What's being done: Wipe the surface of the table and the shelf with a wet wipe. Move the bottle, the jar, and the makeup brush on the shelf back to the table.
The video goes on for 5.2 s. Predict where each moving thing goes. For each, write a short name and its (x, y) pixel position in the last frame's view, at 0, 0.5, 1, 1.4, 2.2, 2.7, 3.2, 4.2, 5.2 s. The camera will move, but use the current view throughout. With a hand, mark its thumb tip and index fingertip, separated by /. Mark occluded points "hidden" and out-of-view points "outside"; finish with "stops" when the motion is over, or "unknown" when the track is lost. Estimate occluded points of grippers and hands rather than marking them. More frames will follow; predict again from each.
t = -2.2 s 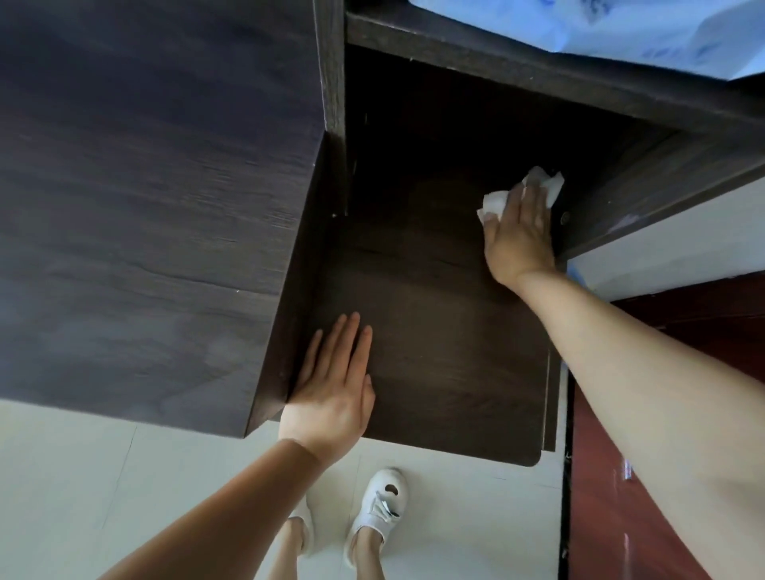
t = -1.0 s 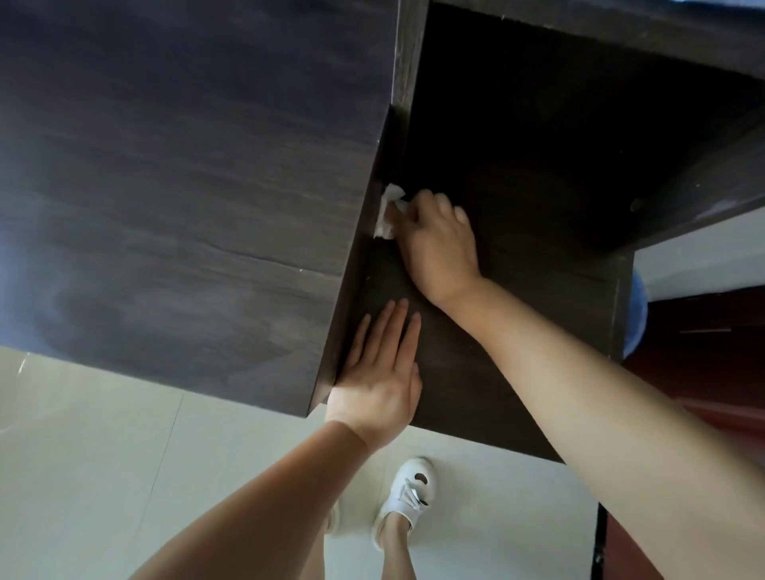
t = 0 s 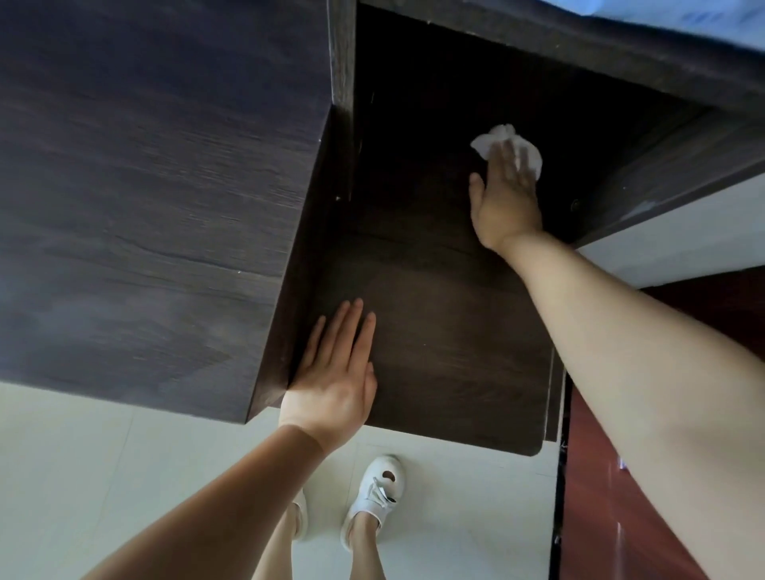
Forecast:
white wet wipe: (508, 148) (535, 194) (517, 256) (358, 262) (457, 405) (265, 395) (388, 409) (561, 391) (650, 309)
left hand: (365, 359)/(362, 313) (364, 360)/(361, 316) (364, 362)/(360, 322) (239, 445)/(230, 405) (203, 421)/(209, 369) (177, 438)/(208, 381) (225, 461)/(256, 418) (458, 410)/(452, 369) (601, 373)/(593, 355)
right hand: (477, 174)/(498, 142) (498, 222)/(532, 192) (492, 283)/(508, 244) (358, 303)/(346, 255) (418, 447)/(443, 408) (267, 449)/(265, 400) (373, 460)/(376, 413) (591, 421)/(564, 394) (665, 325)/(653, 306)

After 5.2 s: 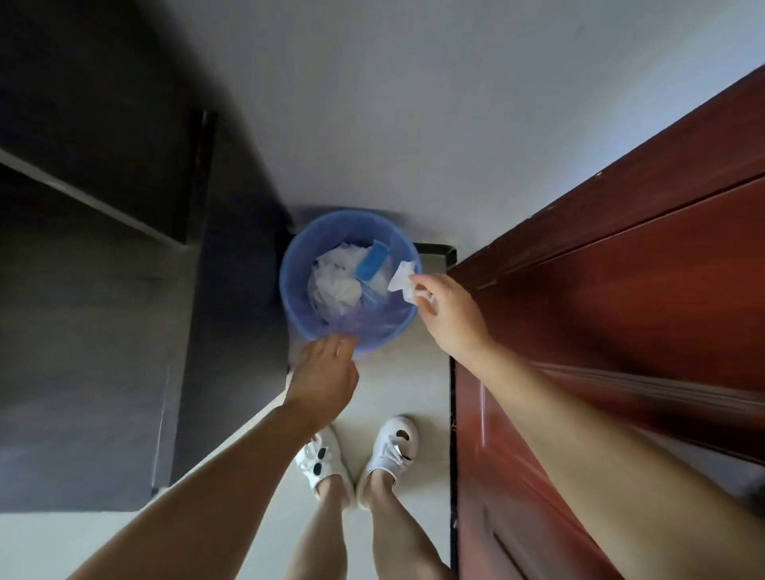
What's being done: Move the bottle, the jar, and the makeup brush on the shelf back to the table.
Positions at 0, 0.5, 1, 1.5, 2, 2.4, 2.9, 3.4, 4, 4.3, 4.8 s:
left hand: (346, 367)/(353, 345) (338, 372)/(344, 348) (348, 319)/(355, 270) unknown
right hand: (421, 298)/(412, 277) (367, 302)/(357, 281) (420, 248)/(415, 198) unknown

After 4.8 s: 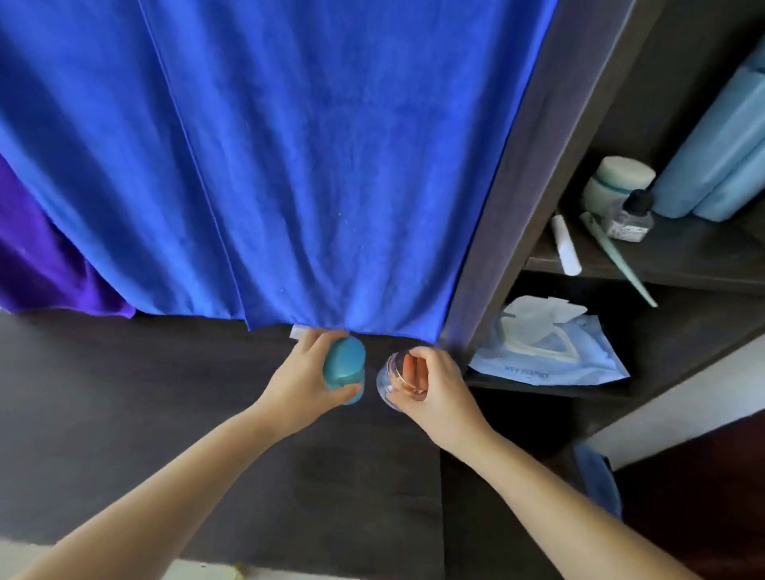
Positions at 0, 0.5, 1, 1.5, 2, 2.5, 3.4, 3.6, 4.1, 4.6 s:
teal jar: (345, 367) (372, 346) (367, 342) stops
glass jar with rose-gold lid: (403, 378) (405, 356) (411, 359) stops
small white-lidded jar: (618, 185) (618, 185) (618, 185) (618, 185) (627, 180) (670, 154) (371, 405) (378, 386) stops
small glass bottle with black cap: (630, 219) (630, 219) (630, 219) (630, 219) (649, 214) (740, 212) (415, 418) (414, 396) stops
left hand: (362, 386)/(349, 331) (379, 367)/(374, 328) (375, 331)/(366, 300) (697, 276)/(719, 239) (623, 161)/(613, 135) (700, 165)/(659, 129) (392, 417)/(369, 387) (392, 394)/(373, 367) (391, 377)/(376, 344) (646, 211)/(614, 216)
right hand: (388, 393)/(407, 358) (392, 372)/(409, 345) (396, 355)/(410, 324) (758, 246)/(722, 243) (632, 224)/(649, 207) (725, 221)/(747, 200) (406, 429)/(417, 414) (403, 404)/(416, 396) (430, 391)/(435, 371) (690, 195)/(685, 186)

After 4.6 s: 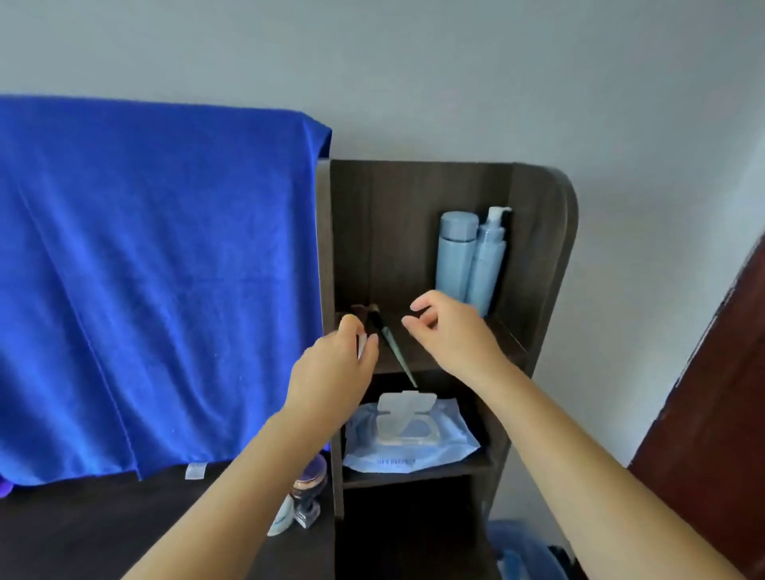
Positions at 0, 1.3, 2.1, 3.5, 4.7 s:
white-handled makeup brush: (361, 337) (185, 490) (209, 505) hidden (193, 545)
green-handled makeup brush: (393, 346) (244, 502) (240, 521) hidden outside
blue bottle with round cap: (455, 258) (455, 258) hidden (452, 260) (143, 434)
blue pump bottle: (488, 263) (488, 263) hidden (485, 261) (293, 394)
left hand: (372, 330)/(362, 335) (179, 522)/(176, 538) (212, 525)/(199, 528) (460, 284)/(436, 263) (174, 480)/(153, 453)
right hand: (404, 315)/(410, 309) (239, 515)/(247, 530) (235, 514)/(249, 522) (468, 285)/(490, 267) (269, 451)/(296, 395)

